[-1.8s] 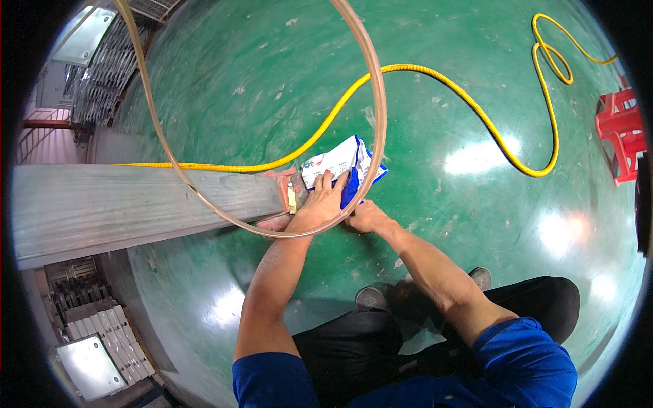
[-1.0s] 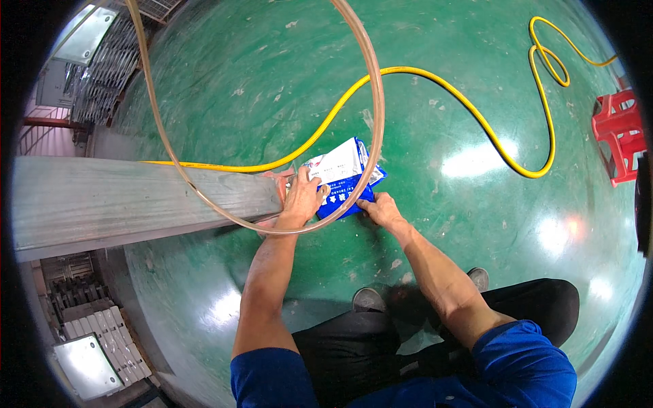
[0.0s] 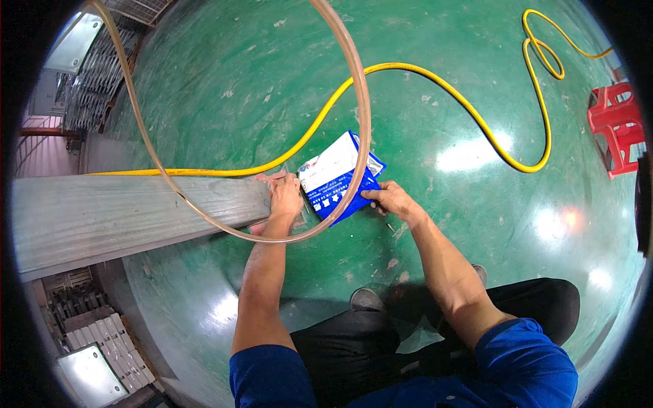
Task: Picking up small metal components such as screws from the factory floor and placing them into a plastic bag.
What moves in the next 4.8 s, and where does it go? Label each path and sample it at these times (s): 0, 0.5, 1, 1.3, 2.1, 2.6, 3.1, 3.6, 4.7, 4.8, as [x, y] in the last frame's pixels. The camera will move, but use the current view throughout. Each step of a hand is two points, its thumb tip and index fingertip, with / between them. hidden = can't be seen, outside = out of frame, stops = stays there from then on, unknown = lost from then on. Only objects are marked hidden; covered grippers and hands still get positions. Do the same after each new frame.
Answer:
blue and white plastic bag: [341, 178] [364, 144] [371, 146] [379, 141] [377, 150] [402, 171] [408, 185] [397, 187] [393, 178] [396, 176]
left hand: [295, 191]/[293, 180] [296, 192]/[293, 177] [346, 185]/[343, 142] [382, 184]/[345, 129] [346, 142]/[349, 147] [345, 142]/[350, 152] [355, 155]/[338, 148] [343, 168]/[337, 161] [326, 149]/[327, 151] [325, 148]/[326, 150]
right hand: [363, 194]/[369, 200] [395, 146]/[400, 156] [397, 121]/[399, 131] [413, 92]/[416, 108] [402, 156]/[403, 146] [447, 238]/[446, 231] [441, 238]/[441, 231] [433, 245]/[436, 239] [432, 241]/[432, 236] [433, 240]/[434, 235]

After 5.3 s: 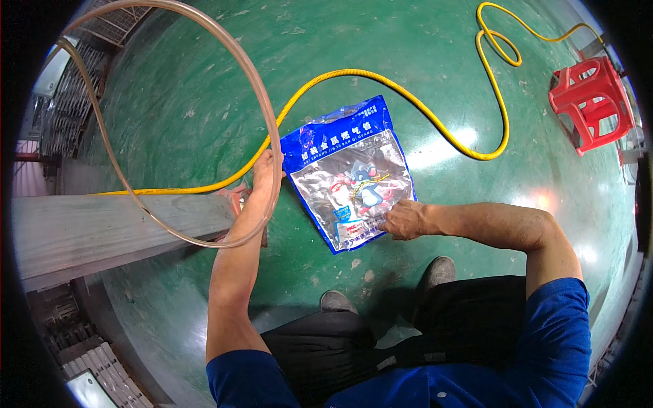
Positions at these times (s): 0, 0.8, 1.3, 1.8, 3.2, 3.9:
blue and white plastic bag: [347, 174] [346, 173] [344, 173] [346, 172] [351, 162] [344, 146]
left hand: [280, 154]/[282, 154] [278, 151]/[280, 151] [278, 151]/[279, 150] [279, 148]/[279, 148] [310, 192]/[310, 181] [305, 180]/[301, 166]
right hand: [395, 237]/[388, 224] [402, 229]/[399, 218] [423, 211]/[419, 207] [408, 193]/[413, 172] [403, 154]/[401, 154] [404, 148]/[405, 145]

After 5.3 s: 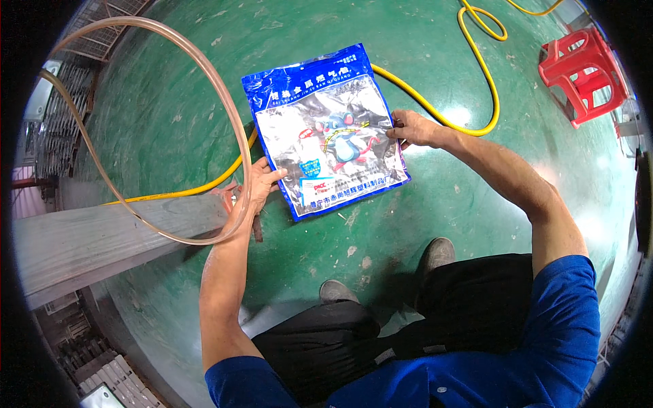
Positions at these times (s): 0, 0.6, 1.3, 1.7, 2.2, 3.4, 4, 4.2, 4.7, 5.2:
left hand: [286, 171]/[283, 158] [285, 172]/[282, 160] [283, 172]/[280, 160] [282, 168]/[279, 159] [272, 159]/[276, 159] [274, 164]/[273, 147] [275, 166]/[274, 150] [275, 166]/[274, 151] [277, 166]/[275, 150] [269, 166]/[270, 154]
right hand: [388, 133]/[389, 128] [388, 135]/[388, 130] [388, 136]/[386, 129] [389, 137]/[387, 129] [389, 139]/[385, 130] [382, 129]/[385, 135] [384, 130]/[387, 137] [384, 132]/[388, 138] [386, 134]/[386, 136] [386, 129]/[376, 125]

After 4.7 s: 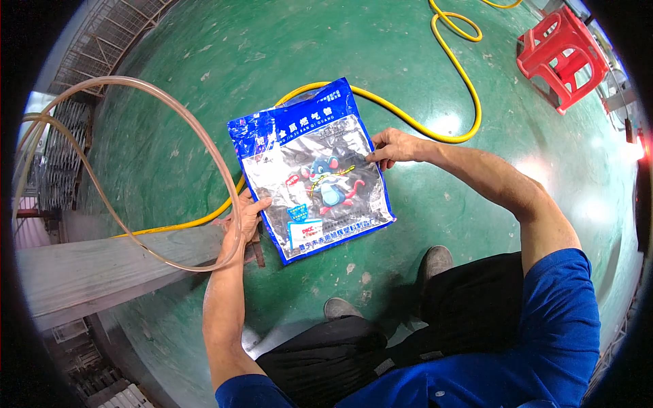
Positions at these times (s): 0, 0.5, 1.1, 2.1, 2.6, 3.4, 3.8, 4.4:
blue and white plastic bag: [311, 172] [311, 174] [337, 233] [354, 148] [339, 162] [300, 205] [292, 217] [293, 219]
small metal screw: hidden hidden hidden [342, 237] [323, 233] hidden hidden hidden
left hand: [270, 200]/[267, 184] [263, 200]/[263, 188] [280, 195]/[281, 198] [336, 246]/[340, 237] [327, 239]/[325, 235] [265, 224]/[253, 229] [259, 225]/[250, 229] [255, 224]/[247, 227]
right hand: [369, 159]/[369, 160] [368, 154]/[359, 150] [353, 214]/[344, 190] [369, 140]/[365, 134] [355, 150]/[351, 141] [318, 203]/[327, 192] [310, 216]/[317, 203] [314, 219]/[320, 209]

